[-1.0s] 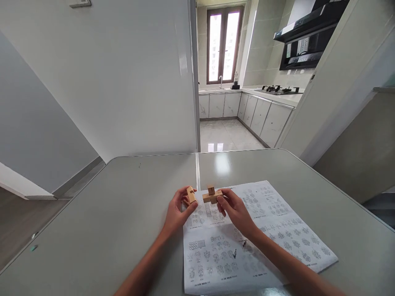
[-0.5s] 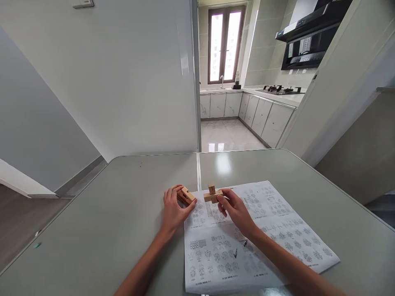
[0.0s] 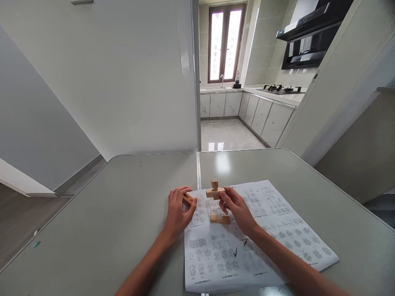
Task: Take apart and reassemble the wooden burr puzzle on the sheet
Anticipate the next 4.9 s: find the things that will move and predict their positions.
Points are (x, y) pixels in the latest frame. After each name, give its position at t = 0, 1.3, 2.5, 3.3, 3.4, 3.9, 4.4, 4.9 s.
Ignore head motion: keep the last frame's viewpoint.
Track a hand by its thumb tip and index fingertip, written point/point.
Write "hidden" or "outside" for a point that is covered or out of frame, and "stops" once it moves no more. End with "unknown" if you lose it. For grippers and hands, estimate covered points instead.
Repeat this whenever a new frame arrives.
dark wooden slotted slat: (188, 198) (185, 197) (185, 197) (185, 197) (185, 197) (188, 198) (194, 193) (194, 193)
light wooden notched block: (215, 187) (198, 207) (184, 217) (180, 216) stops
light wooden notched bar: (214, 192) (204, 214) (206, 212) (199, 217) (191, 218) stops
light wooden notched block: (220, 219) (220, 219) (220, 219) (212, 221) (211, 221) (210, 221) (198, 222) (198, 222)
left hand: (195, 199)/(194, 192) (204, 206)/(198, 214) (189, 212)/(174, 217) (181, 193)/(177, 196) (179, 193)/(176, 193) (179, 191)/(179, 192) (181, 192)/(181, 191) (175, 190)/(174, 188)
right hand: (222, 192)/(218, 195) (211, 219)/(201, 219) (211, 213)/(211, 211) (209, 220)/(204, 213) (212, 226)/(209, 213) (213, 224)/(215, 219) (209, 220)/(204, 214) (214, 208)/(211, 207)

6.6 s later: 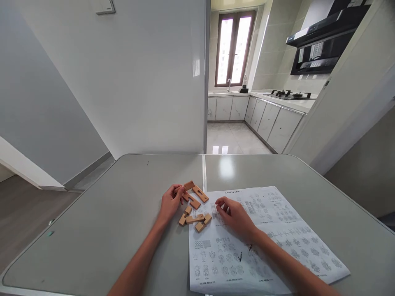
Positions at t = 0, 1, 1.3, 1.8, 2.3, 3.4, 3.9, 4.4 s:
dark wooden slotted slat: (200, 194) (217, 188) (219, 187) (218, 188) (217, 189) (211, 193) (209, 195) (211, 196)
dark wooden notched slat: (187, 187) (200, 190) (210, 195) (210, 193) (209, 194) (209, 204) (212, 199) (210, 200)
left hand: (184, 186)/(185, 190) (195, 192)/(199, 190) (203, 197)/(204, 193) (203, 196)/(204, 193) (203, 196)/(203, 196) (212, 204)/(210, 201) stops
right hand: (218, 206)/(216, 207) (221, 194)/(216, 199) (223, 196)/(217, 197) (222, 202)/(219, 186) (221, 203)/(217, 186) (221, 204)/(214, 189) (222, 205)/(211, 193) (216, 205)/(212, 189)

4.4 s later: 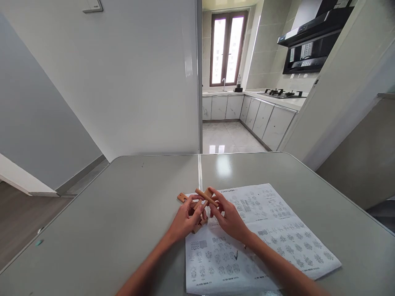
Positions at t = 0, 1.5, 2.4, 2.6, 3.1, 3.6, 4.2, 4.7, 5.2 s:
dark wooden slotted slat: (206, 197) (213, 199) (204, 199) (205, 201) (205, 203) (209, 201) (209, 201) (210, 201) (211, 204)
dark wooden notched slat: (205, 201) (205, 204) (209, 202) (209, 204) (210, 203) (214, 198) (208, 207) (210, 193) (210, 204)
dark wooden notched slat: (183, 198) (184, 196) (197, 195) (197, 196) (200, 197) (203, 198) (203, 197) (199, 199) (204, 201)
left hand: (205, 204)/(206, 201) (183, 195)/(184, 198) (195, 194)/(199, 191) (196, 195)/(201, 192) (197, 195)/(203, 189) (202, 203)/(210, 195) (209, 213)/(208, 196) (203, 203)/(204, 198) (204, 204)/(204, 208)
right hand: (211, 206)/(207, 190) (217, 194)/(209, 198) (212, 206)/(205, 197) (211, 208)/(203, 197) (212, 207)/(205, 201) (215, 199)/(211, 201) (216, 198)/(212, 205) (216, 197)/(212, 202) (214, 205)/(207, 192)

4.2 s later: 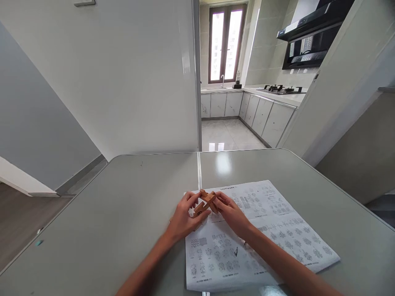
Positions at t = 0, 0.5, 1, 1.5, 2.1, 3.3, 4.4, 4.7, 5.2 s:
dark wooden slotted slat: (208, 199) (208, 199) (210, 202) (208, 203) (209, 200) hidden (258, 179) stops
dark wooden notched slat: (207, 205) (209, 191) (209, 202) (208, 209) (209, 206) hidden (259, 179) stops
dark wooden notched slat: (201, 195) (197, 197) (203, 199) (211, 207) (212, 202) hidden (258, 180) stops
light wooden notched block: (174, 216) (174, 216) (174, 216) (174, 216) (174, 216) hidden hidden (177, 211) (180, 192)
light wooden notched bar: (193, 217) (193, 217) (193, 217) (193, 217) (193, 217) (193, 217) (191, 215) (198, 206) (198, 205)
light wooden notched block: (198, 222) (198, 222) (198, 222) (198, 222) (198, 222) (198, 222) (198, 221) (203, 214) (210, 199)
left hand: (208, 211)/(207, 194) (202, 201)/(203, 196) (203, 202)/(203, 206) (201, 202)/(203, 211) (199, 199)/(200, 213) (193, 196)/(193, 195) (184, 194)/(183, 203) (184, 197)/(176, 203) (181, 185)/(182, 192)
right hand: (215, 196)/(211, 203) (215, 195)/(211, 200) (212, 203)/(206, 190) (206, 216)/(208, 195) (207, 216)/(209, 190) unknown

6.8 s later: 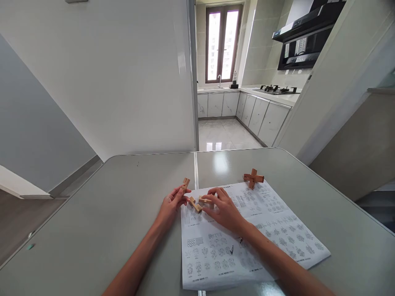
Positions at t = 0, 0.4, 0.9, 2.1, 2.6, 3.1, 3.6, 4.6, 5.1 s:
light wooden notched block: (185, 186) (190, 188) (187, 186) (189, 186) (190, 187) (195, 190) (202, 200) (199, 193) (201, 201)
light wooden notched bar: (195, 205) (195, 205) (195, 205) (194, 205) (194, 206) (195, 206) (204, 210) (207, 195) (207, 192)
light wooden notched block: (206, 201) (206, 201) (206, 201) hidden hidden (199, 206) (207, 214) (210, 193) (210, 192)
left hand: (183, 189)/(189, 188) (190, 192)/(193, 191) (186, 190)/(190, 190) (188, 191)/(191, 191) (189, 191)/(191, 192) (192, 194)/(194, 192) (199, 199)/(205, 201) (197, 196)/(203, 201) (194, 196)/(198, 205)
right hand: (205, 208)/(202, 199) (203, 210)/(200, 201) (205, 209)/(202, 199) (199, 217)/(194, 211) (198, 213)/(195, 212) (202, 207)/(199, 203) (205, 197)/(201, 198) (208, 196)/(205, 195) (204, 206)/(201, 202)

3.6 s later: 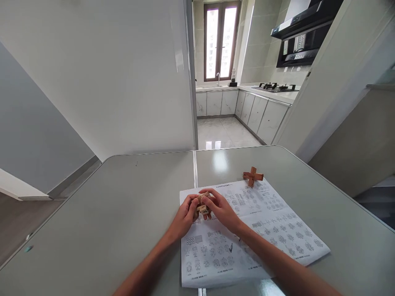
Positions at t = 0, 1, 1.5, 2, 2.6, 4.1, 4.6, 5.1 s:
light wooden notched bar: (203, 210) (206, 194) (206, 191) (212, 189) (206, 206) (205, 198) (203, 193) (201, 191)
light wooden notched block: (206, 213) (209, 192) (209, 191) (206, 198) (209, 201) (208, 200) stops
left hand: (198, 198)/(204, 200) (196, 195)/(202, 200) (193, 195)/(198, 204) (192, 193)/(197, 203) (200, 199)/(208, 204) (199, 199)/(200, 210) (199, 199)/(200, 209) (198, 198)/(203, 204)
right hand: (204, 197)/(200, 197) (207, 195)/(204, 194) (203, 205)/(200, 202) (211, 193)/(209, 193) (202, 208)/(204, 190) (205, 202)/(199, 188) (207, 197)/(204, 183) (205, 197)/(203, 191)

